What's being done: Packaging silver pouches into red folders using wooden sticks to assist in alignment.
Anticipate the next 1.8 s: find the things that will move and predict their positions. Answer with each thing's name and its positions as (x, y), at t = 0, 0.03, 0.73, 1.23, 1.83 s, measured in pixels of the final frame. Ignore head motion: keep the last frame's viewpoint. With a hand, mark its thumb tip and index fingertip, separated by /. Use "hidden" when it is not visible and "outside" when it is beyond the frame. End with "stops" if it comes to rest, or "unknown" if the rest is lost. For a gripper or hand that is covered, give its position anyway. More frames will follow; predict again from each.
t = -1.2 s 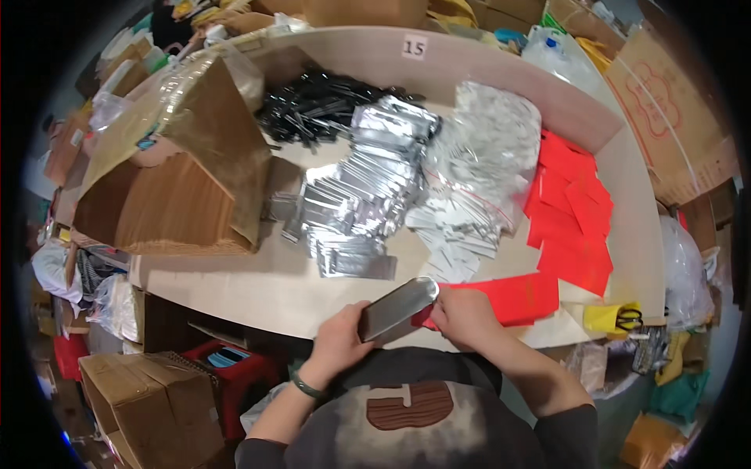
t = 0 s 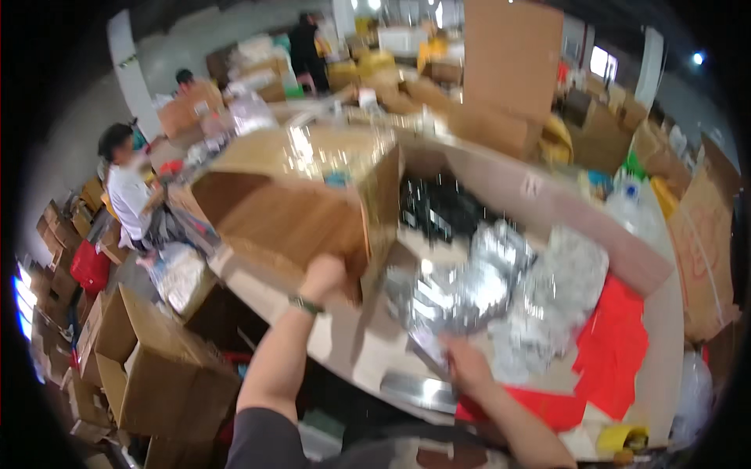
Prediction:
metal scoop-shaped guide: (419, 393) (419, 393) (419, 393) (455, 389) (453, 388)
red folder: (526, 407) (526, 407) (504, 407) (553, 387) (613, 343)
silver pouch: (428, 345) (424, 346) (435, 385) hidden hidden
wooden sticks: (349, 268) (349, 268) (435, 391) hidden hidden
left hand: (339, 271)/(337, 268) (336, 270)/(333, 269) (418, 382)/(424, 376) (416, 393)/(416, 380) (420, 406)/(423, 382)
right hand: (441, 359)/(440, 348) (437, 362)/(439, 350) (445, 413)/(455, 396) (505, 397)/(509, 389) (478, 402)/(492, 406)

